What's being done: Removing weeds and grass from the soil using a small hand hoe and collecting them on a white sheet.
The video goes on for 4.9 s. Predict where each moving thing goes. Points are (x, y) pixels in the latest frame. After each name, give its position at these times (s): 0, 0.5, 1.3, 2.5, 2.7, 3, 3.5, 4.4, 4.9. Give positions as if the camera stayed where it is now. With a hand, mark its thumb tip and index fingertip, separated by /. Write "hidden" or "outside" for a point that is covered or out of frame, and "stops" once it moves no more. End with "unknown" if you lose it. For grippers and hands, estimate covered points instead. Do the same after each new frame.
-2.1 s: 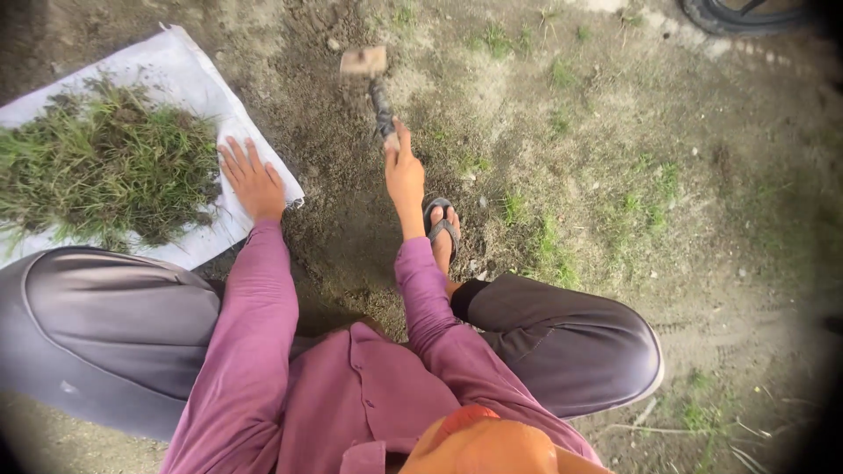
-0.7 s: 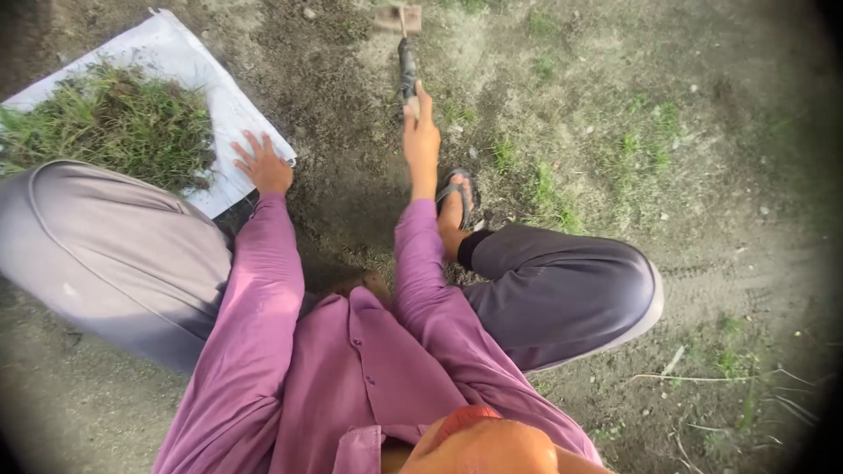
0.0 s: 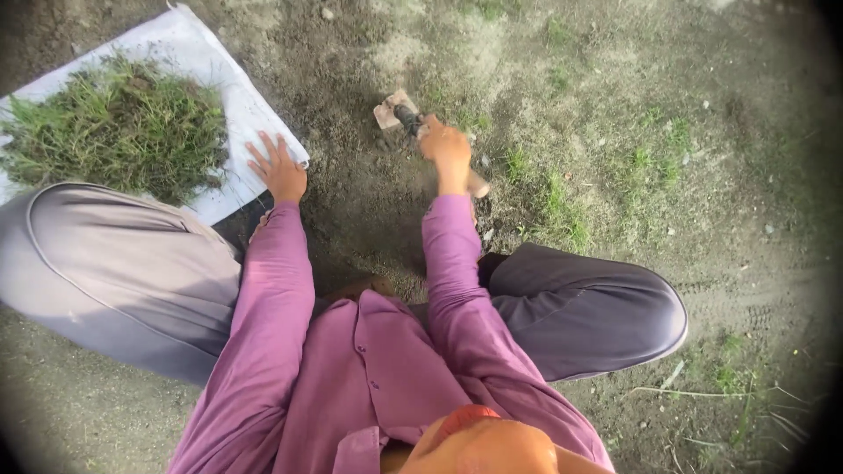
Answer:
small hand hoe with wooden handle: (419, 128) (405, 129) (431, 107) (434, 115) (417, 82) (431, 107) (415, 101) (444, 83) (437, 111)
left hand: (300, 163)/(277, 130) (295, 164)/(272, 132) (290, 159)/(270, 132) (284, 164)/(265, 138) (283, 166)/(265, 139) (288, 166)/(268, 138) (284, 168)/(266, 140) (285, 172)/(267, 145) (309, 161)/(267, 152)
right hand: (425, 122)/(426, 115) (410, 131)/(401, 111) (436, 105)/(437, 96) (439, 123)/(438, 104) (426, 101)/(424, 80) (435, 126)/(427, 109) (416, 113)/(417, 94) (453, 106)/(455, 85) (402, 138)/(400, 129)

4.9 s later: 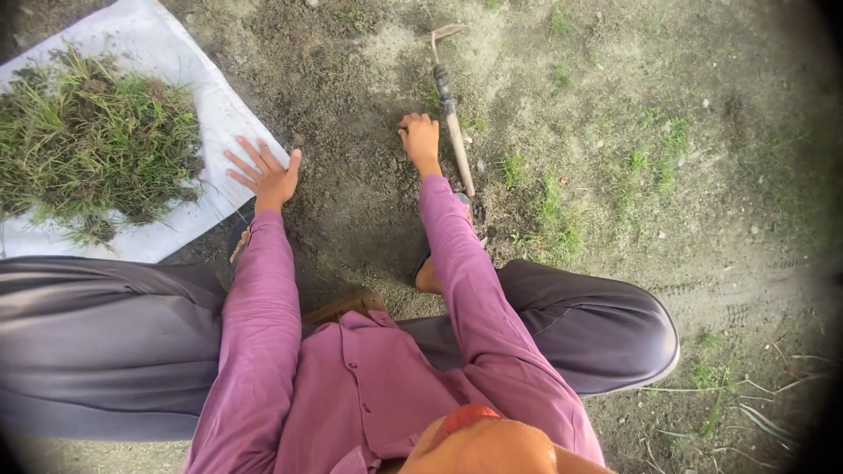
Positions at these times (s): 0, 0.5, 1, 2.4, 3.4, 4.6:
small hand hoe with wooden handle: (448, 105) (448, 105) (448, 105) (447, 132) (410, 73) (410, 76)
left hand: (301, 150)/(257, 137) (304, 154)/(253, 139) (311, 154)/(259, 137) (272, 129)/(226, 101) (276, 124)/(225, 100) (275, 121)/(226, 98)
right hand: (399, 129)/(398, 120) (394, 119)/(404, 117) (420, 135)/(422, 129) (459, 153)/(475, 140) (421, 98)/(430, 72) (416, 107)/(423, 86)

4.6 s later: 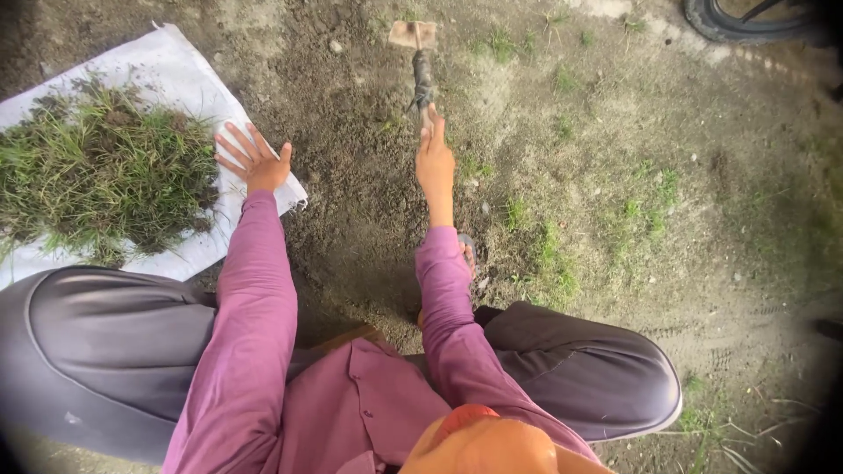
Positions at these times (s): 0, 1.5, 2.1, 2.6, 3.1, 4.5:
small hand hoe with wooden handle: (424, 99) (402, 164) (436, 121) (432, 155) (427, 148) (464, 153)
right hand: (424, 129)/(430, 111) (412, 183)/(410, 170) (440, 147)/(449, 128) (444, 173)/(453, 152) (440, 160)/(442, 158) (341, 170)/(343, 147)

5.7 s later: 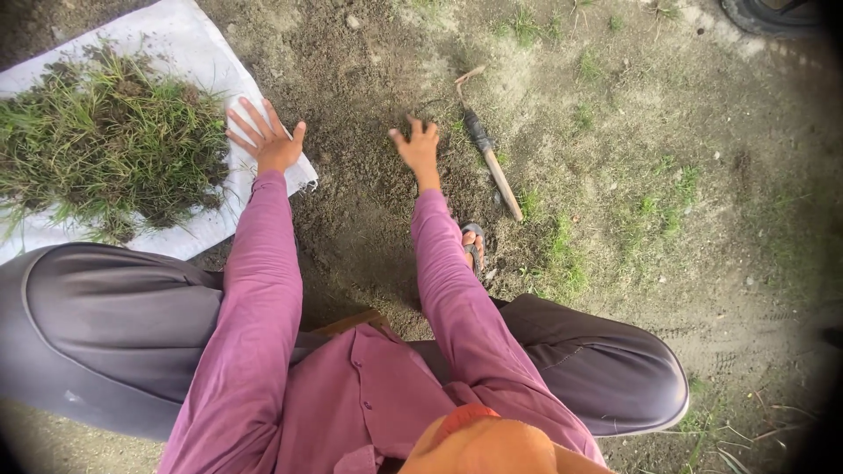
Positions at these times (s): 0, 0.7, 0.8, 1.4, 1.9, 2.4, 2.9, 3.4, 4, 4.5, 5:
small hand hoe with wooden handle: (483, 144) (483, 144) (483, 144) (484, 170) (516, 36) outside outside (483, 6) (476, 5) (495, 33) (477, 14)
small clump of weeds: hidden (414, 123) (347, 103) hidden hidden hidden hidden hidden hidden hidden hidden
left hand: (305, 121)/(262, 96) (309, 121)/(267, 94) (311, 124)/(270, 94) (311, 136)/(270, 108) (292, 124)/(259, 99) (290, 123)/(258, 96) (289, 119)/(259, 94) stops
right hand: (397, 128)/(411, 112) (408, 128)/(412, 109) (341, 108)/(339, 90) (487, 198)/(501, 187) (510, 56)/(526, 41) (498, 2)/outside (485, 10)/outside (469, 35)/(490, 4) (475, 32)/outside (481, 59)/(497, 42) (463, 40)/(484, 14)

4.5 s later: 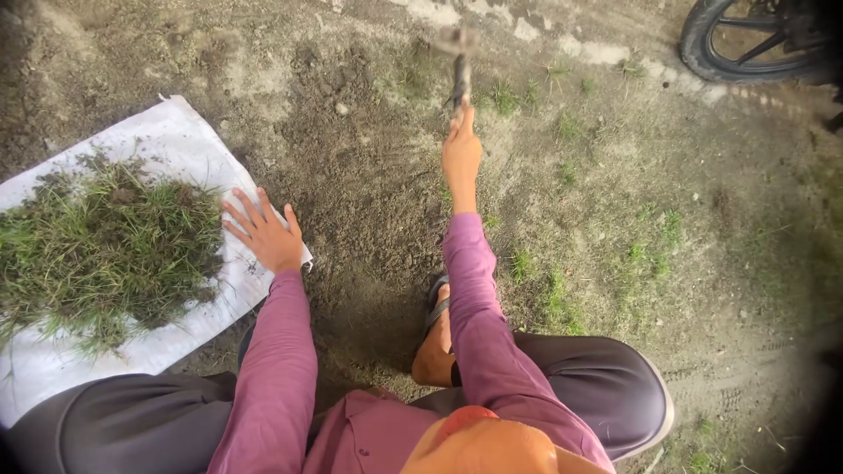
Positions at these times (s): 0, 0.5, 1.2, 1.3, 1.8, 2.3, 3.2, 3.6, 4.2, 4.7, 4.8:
small hand hoe with wooden handle: (461, 96) (442, 82) (446, 83) (444, 94) (473, 81) (470, 57) (411, 172) (355, 185) (449, 132) (461, 77) (454, 75)
left hand: (286, 203)/(257, 185) (286, 203)/(257, 187) (284, 201)/(256, 184) (283, 200)/(255, 183) (282, 195)/(253, 178) (283, 196)/(255, 181) (289, 200)/(259, 179) (291, 189)/(275, 174) (275, 215)/(246, 201) (273, 222)/(242, 209) (273, 221)/(242, 209)
right hand: (455, 118)/(466, 101) (436, 104)/(450, 79) (438, 108)/(453, 80) (435, 121)/(449, 95) (465, 107)/(480, 92) (457, 87)/(476, 64) (391, 191)/(410, 169) (344, 198)/(361, 174) (438, 145)/(459, 122) (450, 95)/(465, 68) (449, 102)/(453, 73)

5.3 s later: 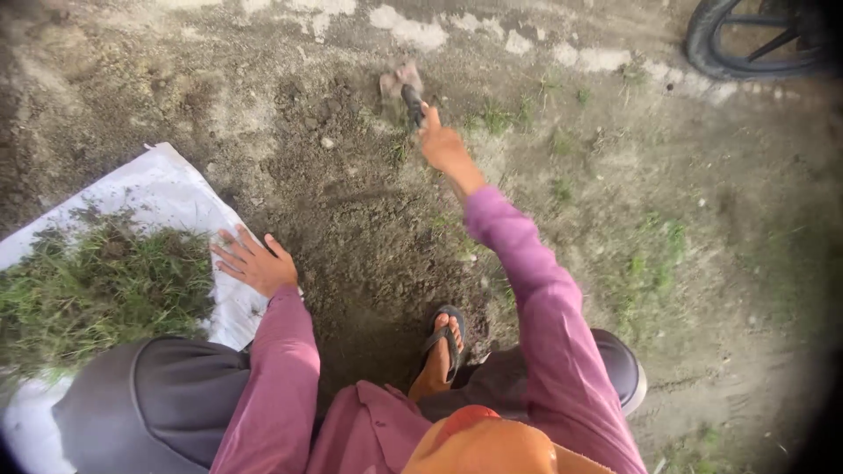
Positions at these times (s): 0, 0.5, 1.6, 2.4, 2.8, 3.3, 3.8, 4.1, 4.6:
small hand hoe with wooden handle: (418, 113) (445, 105) (415, 146) (425, 112) (434, 105) (440, 109) (420, 147) (455, 121) (417, 148)
right hand: (426, 124)/(430, 99) (451, 118)/(459, 88) (420, 158)/(420, 139) (429, 130)/(442, 111) (430, 126)/(439, 102) (435, 142)/(449, 117) (430, 155)/(431, 136) (454, 138)/(462, 113) (417, 168)/(423, 141)

